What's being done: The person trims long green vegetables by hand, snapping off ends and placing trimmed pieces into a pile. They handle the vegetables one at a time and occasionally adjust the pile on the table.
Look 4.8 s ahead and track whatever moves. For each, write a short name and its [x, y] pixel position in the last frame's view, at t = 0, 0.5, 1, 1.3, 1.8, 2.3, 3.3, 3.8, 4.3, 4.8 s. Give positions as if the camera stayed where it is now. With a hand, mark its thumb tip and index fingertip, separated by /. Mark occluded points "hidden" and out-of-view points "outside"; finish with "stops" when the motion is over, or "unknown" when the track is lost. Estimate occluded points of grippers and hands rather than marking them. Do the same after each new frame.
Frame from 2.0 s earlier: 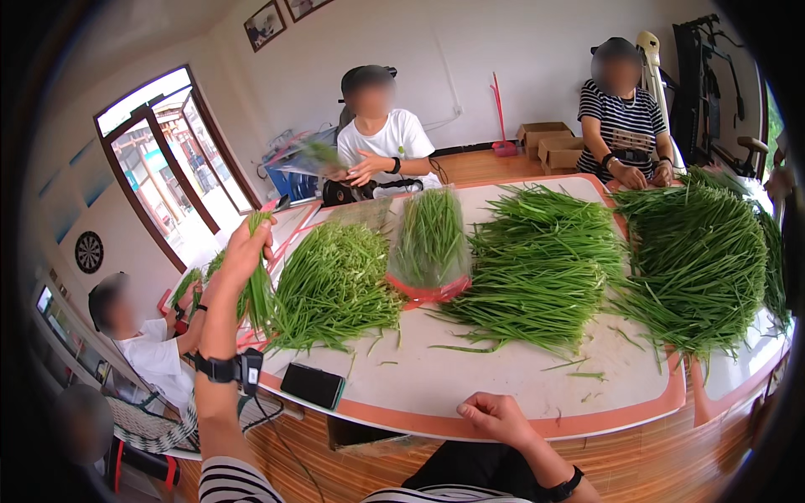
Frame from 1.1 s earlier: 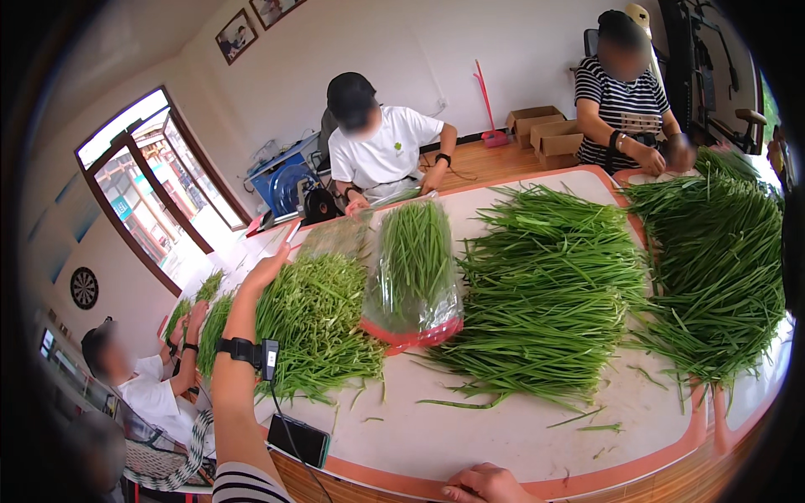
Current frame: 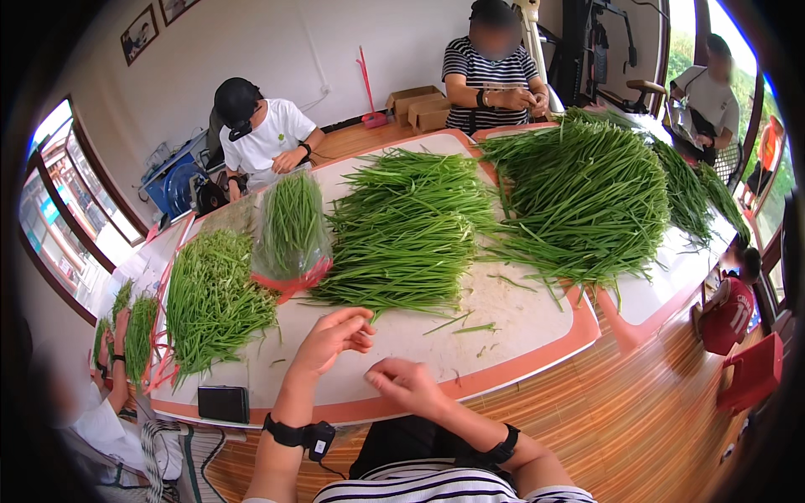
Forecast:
small bunch of green chives: hidden hidden [394, 337] [386, 335] [369, 335] [365, 333] [375, 341] [376, 347] [368, 339] [366, 336]
left hand: [359, 317]/[369, 313] [387, 305]/[401, 306] [421, 335]/[426, 324] [416, 332]/[421, 322] [394, 314]/[396, 307] [395, 312]/[396, 304] [406, 323]/[407, 315] [404, 323]/[407, 320] [396, 314]/[397, 305] [392, 309]/[394, 301]
right hand: [372, 378]/[372, 373] [455, 323]/[456, 314] [433, 326]/[432, 319] [433, 330]/[431, 309] [468, 302]/[471, 296] [455, 299]/[455, 295] [431, 322]/[427, 314] [436, 309]/[432, 300] [444, 296]/[444, 288] [449, 299]/[448, 288]

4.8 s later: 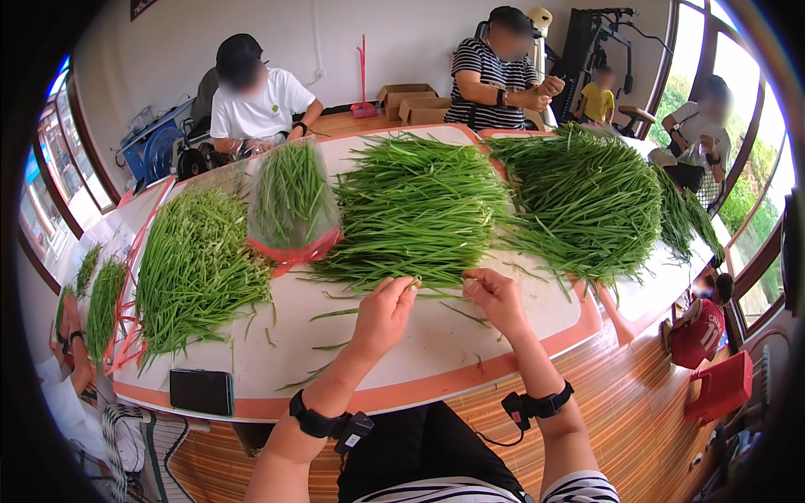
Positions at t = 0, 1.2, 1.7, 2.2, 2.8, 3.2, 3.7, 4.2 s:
small bunch of green chives: [381, 317] [387, 328] [385, 323] [383, 317] [401, 339] [398, 338] [382, 319] [397, 334]
left hand: [414, 288]/[414, 281] [423, 308]/[427, 301] unknown
right hand: [468, 284]/[465, 274] [439, 317]/[433, 307] [475, 288]/[470, 282] [450, 317]/[451, 307] [454, 320]/[452, 315] [466, 305]/[465, 297] [468, 303]/[467, 297] [448, 320]/[451, 313]

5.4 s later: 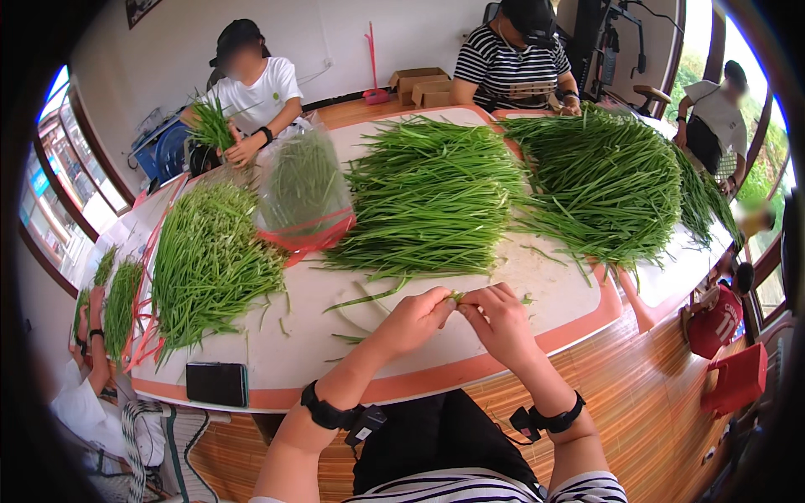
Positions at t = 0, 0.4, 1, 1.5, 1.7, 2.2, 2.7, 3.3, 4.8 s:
small bunch of green chives: [409, 322] [412, 325] [397, 311] [407, 319] [408, 321] [397, 309] stops
left hand: [452, 302]/[450, 308] [454, 311]/[449, 314] [430, 281]/[430, 284] [446, 308]/[439, 306] [446, 304]/[436, 306] [431, 286]/[424, 287] [429, 284]/[425, 284] [436, 285]/[432, 290] [430, 286]/[437, 288]
right hand: [467, 307]/[468, 304] [476, 295]/[477, 290] [487, 285]/[487, 280] [461, 309]/[463, 303] [469, 298]/[470, 294] [483, 285]/[485, 282] [476, 283]/[478, 277] [467, 313]/[470, 310] [465, 285]/[472, 288]

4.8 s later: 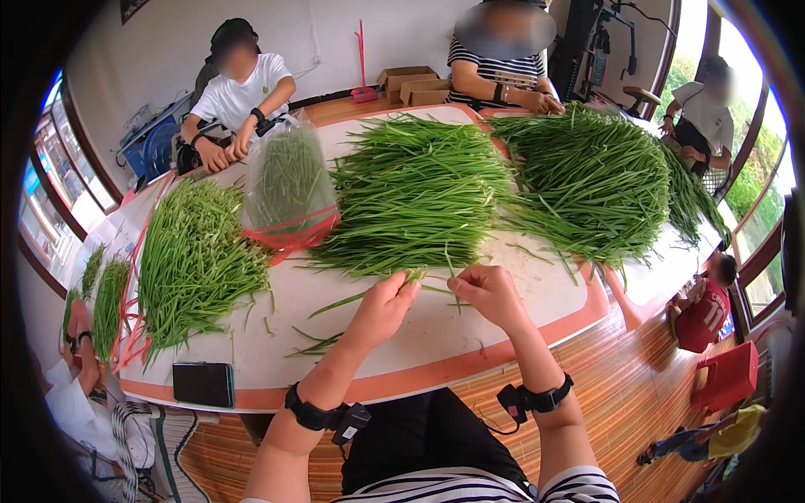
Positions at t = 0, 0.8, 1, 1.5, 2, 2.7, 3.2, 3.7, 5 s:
small bunch of green chives: [381, 309] [388, 313] [389, 312] [387, 314] [394, 319] [380, 307] [389, 320] [399, 326] [395, 322]
left hand: [416, 284]/[423, 286] [406, 272]/[418, 281] [404, 272]/[417, 278] [412, 277]/[423, 280] [436, 305]/[431, 307] [412, 279]/[419, 284] [430, 299]/[429, 304] [436, 313]/[439, 319] [437, 306]/[433, 305]
right hand: [451, 283]/[458, 287] [444, 321]/[447, 317] [474, 288]/[478, 282] [466, 294]/[469, 290] [446, 303]/[448, 291] [475, 288]/[478, 283] [444, 309]/[446, 304] [459, 288]/[459, 280] [448, 312]/[450, 304]

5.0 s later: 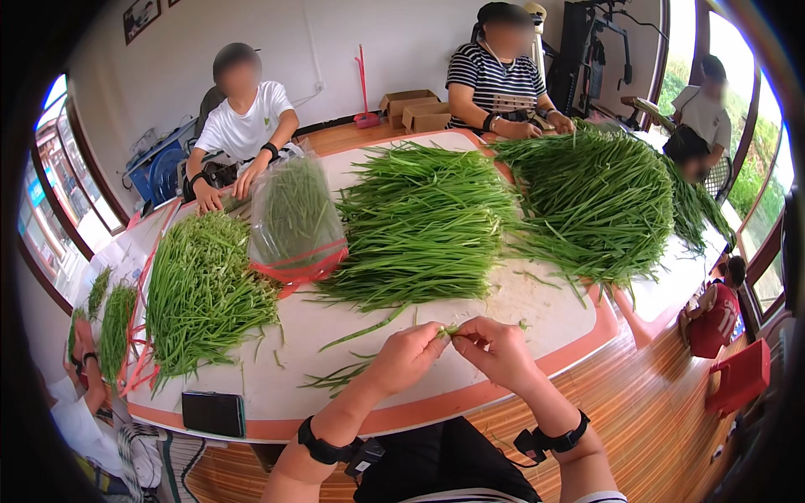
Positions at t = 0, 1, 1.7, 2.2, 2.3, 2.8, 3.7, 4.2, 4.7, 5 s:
small bunch of green chives: [405, 355] [397, 353] [387, 345] [388, 344] [387, 344] [389, 345] [394, 467] [288, 481] [146, 295] hidden
left hand: [446, 338]/[442, 336] [426, 325]/[433, 334] [422, 312]/[429, 308] [424, 314]/[426, 315] [423, 314]/[425, 315] [428, 320]/[437, 325] [437, 433]/[440, 445] [315, 458]/[322, 457] [154, 262]/[151, 253] [177, 252]/[166, 237]
right hand: [458, 343]/[459, 335] [466, 265]/[463, 256] [463, 292]/[462, 284] [484, 280]/[483, 268] [482, 279]/[482, 269] [497, 346]/[501, 344] [442, 433]/[453, 429] [456, 394]/[453, 389] [465, 374]/[469, 375] [468, 377]/[471, 377]

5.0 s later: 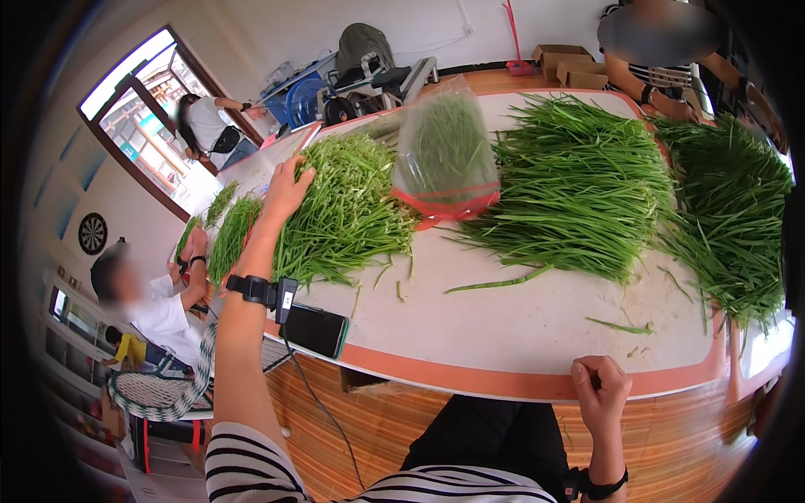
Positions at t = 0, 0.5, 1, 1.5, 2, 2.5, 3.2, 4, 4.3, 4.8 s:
pile of trimmed chives: [342, 207] [342, 207] [342, 207] [342, 202] [348, 188] [347, 185] [344, 190] [344, 194] stops
left hand: [311, 171]/[301, 156] [293, 172]/[285, 160] [273, 289]/[263, 278] [338, 271]/[308, 212] [336, 233]/[310, 184] [324, 242]/[310, 191] [272, 136]/[273, 136] [327, 200]/[312, 189] [324, 200]/[301, 190] [299, 145]/[291, 146]

